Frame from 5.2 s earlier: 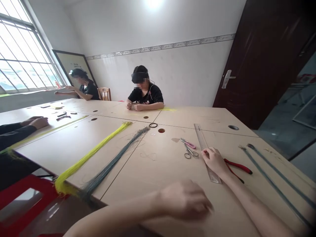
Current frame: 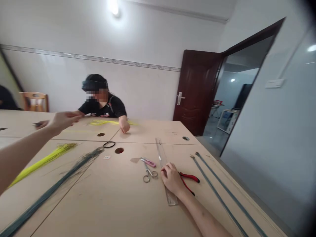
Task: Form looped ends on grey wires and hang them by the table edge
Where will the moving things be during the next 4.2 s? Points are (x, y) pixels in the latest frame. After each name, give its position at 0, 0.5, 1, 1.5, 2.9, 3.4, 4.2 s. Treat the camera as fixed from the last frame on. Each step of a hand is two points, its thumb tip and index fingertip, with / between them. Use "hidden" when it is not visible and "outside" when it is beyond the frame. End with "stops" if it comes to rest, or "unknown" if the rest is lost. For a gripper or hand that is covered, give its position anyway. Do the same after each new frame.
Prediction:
thin grey wire with hooked end: hidden (54, 80) outside (178, 167) (169, 182) (175, 177) (173, 177)
right hand: (161, 171)/(162, 172) (160, 173)/(162, 173) (160, 173)/(161, 172) (159, 171)/(161, 170) (172, 193)/(173, 201) (179, 178)/(176, 182) (176, 181)/(178, 189)

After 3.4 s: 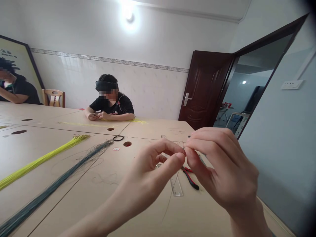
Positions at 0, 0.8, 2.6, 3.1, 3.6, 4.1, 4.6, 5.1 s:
clear plastic ruler: (175, 182) (175, 182) (182, 231) (188, 225) (200, 214) (230, 185) (245, 183) (245, 187)
thin grey wire with hooked end: (184, 150) (182, 152) (145, 137) (148, 139) (160, 140) (159, 138) (179, 157) (181, 164)
left hand: (183, 149)/(187, 162) (176, 156)/(180, 166) (145, 140)/(153, 152) (147, 144)/(150, 162) (158, 143)/(157, 161) (159, 138)/(160, 153) (176, 160)/(183, 173) (180, 167)/(189, 177)
right hand: (188, 151)/(185, 154) (184, 154)/(186, 160) outside unknown

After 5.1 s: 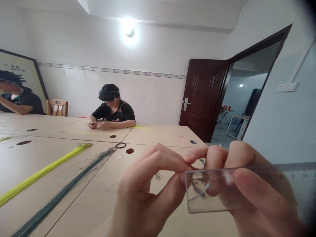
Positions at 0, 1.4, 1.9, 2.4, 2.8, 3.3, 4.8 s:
clear plastic ruler: hidden hidden hidden hidden hidden (180, 132) (186, 189)
thin grey wire with hooked end: (188, 169) (191, 173) (191, 173) (191, 172) (190, 172) (160, 153) (183, 157)
left hand: (188, 171)/(196, 180) (193, 178)/(198, 186) (192, 177)/(200, 188) (192, 176)/(199, 188) (188, 171)/(195, 184) (160, 157)/(167, 165) (181, 160)/(190, 172)
right hand: (238, 164)/(240, 193) (247, 168)/(244, 197) (250, 172)/(248, 199) (251, 170)/(248, 199) (246, 166)/(248, 192) (172, 168)/(183, 178) (177, 144)/(179, 156)

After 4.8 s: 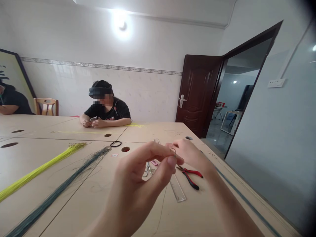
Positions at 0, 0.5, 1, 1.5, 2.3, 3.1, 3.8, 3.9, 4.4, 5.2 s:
thin grey wire with hooked end: (173, 153) (182, 162) (180, 165) (183, 168) (187, 174) (187, 174) (189, 175) (189, 175) (190, 176) (190, 178)
left hand: (171, 156)/(179, 167) (175, 169)/(183, 179) (176, 163)/(180, 177) (177, 167)/(183, 180) (176, 175)/(187, 187) (176, 176)/(185, 187) (173, 177)/(186, 186) (173, 177)/(187, 188) (176, 179)/(188, 192) (174, 179)/(194, 192)
right hand: (170, 141)/(173, 152) (187, 165)/(181, 161) (196, 173)/(189, 165) (187, 170)/(184, 174) (189, 167)/(191, 187) (188, 170)/(192, 185) (188, 169)/(192, 185) (188, 169)/(192, 186) (190, 170)/(194, 188) (190, 169)/(196, 191)

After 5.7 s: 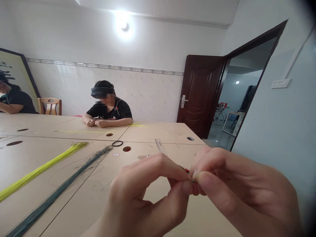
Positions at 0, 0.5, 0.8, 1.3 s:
left hand: (177, 179)/(197, 195) (176, 179)/(193, 195) (174, 179)/(190, 190) (177, 180)/(188, 195)

